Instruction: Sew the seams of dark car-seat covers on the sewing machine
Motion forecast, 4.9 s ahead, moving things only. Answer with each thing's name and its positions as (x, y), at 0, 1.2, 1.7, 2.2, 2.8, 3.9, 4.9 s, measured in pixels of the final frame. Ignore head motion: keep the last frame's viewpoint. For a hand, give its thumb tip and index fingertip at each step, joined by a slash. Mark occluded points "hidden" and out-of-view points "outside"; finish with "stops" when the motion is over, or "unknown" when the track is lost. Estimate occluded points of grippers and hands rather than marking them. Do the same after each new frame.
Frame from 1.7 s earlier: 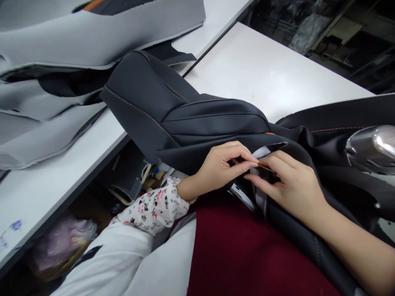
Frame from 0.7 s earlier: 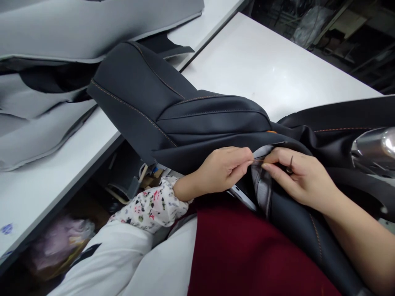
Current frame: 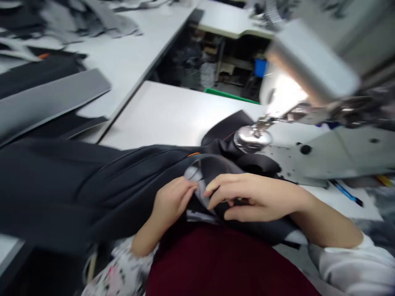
black seat cover with orange stitching: (167, 177) (186, 174) (168, 178) (158, 177) (161, 182) (212, 155) (191, 129)
blue and black thread snips: (346, 192) (354, 191) (297, 191) (185, 190) (209, 182) (262, 178) hidden
orange thread end: hidden (181, 184) (176, 187) (169, 192) (126, 216) hidden hidden
left hand: (193, 187)/(197, 190) (178, 176)/(176, 182) (160, 176)/(172, 180) (155, 184)/(170, 187) (127, 237)/(153, 247) (152, 64)/(155, 62) unknown
right hand: (231, 212)/(217, 211) (345, 177)/(345, 178) unknown

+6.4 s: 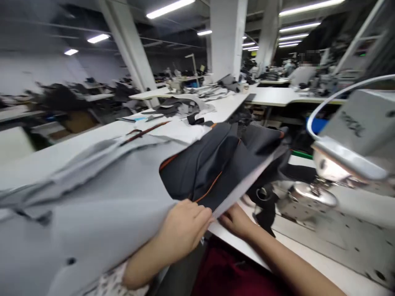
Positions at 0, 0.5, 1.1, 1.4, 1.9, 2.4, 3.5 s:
black and grey seat cover with orange stripe: (160, 181) (192, 190) (232, 202) (230, 199) (231, 201) stops
right hand: (221, 218)/(216, 211) (346, 271)/(307, 206) (340, 285)/(322, 266) (344, 285)/(340, 261) (340, 239)/(318, 227) (345, 240)/(321, 229) (349, 236)/(329, 231)

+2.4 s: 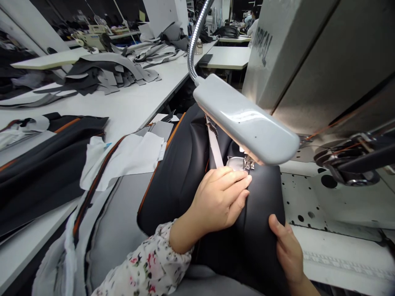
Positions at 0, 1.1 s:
left hand: (246, 193)/(252, 181) (254, 205)/(254, 182)

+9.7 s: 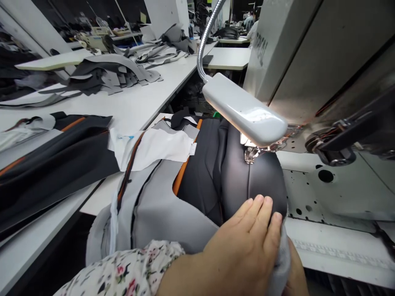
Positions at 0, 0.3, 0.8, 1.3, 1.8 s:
black and grey seat cover with orange stripe: (191, 185) (192, 179) (196, 168) (196, 162) (196, 165)
left hand: (272, 255)/(281, 215) (290, 269)/(282, 203) (283, 226)/(279, 181) (272, 226)/(267, 175) (274, 233)/(271, 202)
right hand: (268, 235)/(266, 229) (266, 214)/(266, 216) (264, 189)/(264, 192) (257, 192)/(256, 184) (254, 200)/(254, 201)

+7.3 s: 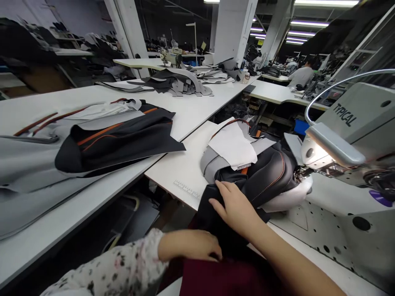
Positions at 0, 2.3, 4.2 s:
black and grey seat cover with orange stripe: (250, 173) (245, 188) (250, 187)
right hand: (216, 205)/(215, 191) (321, 232)/(308, 224) (303, 188)/(296, 189)

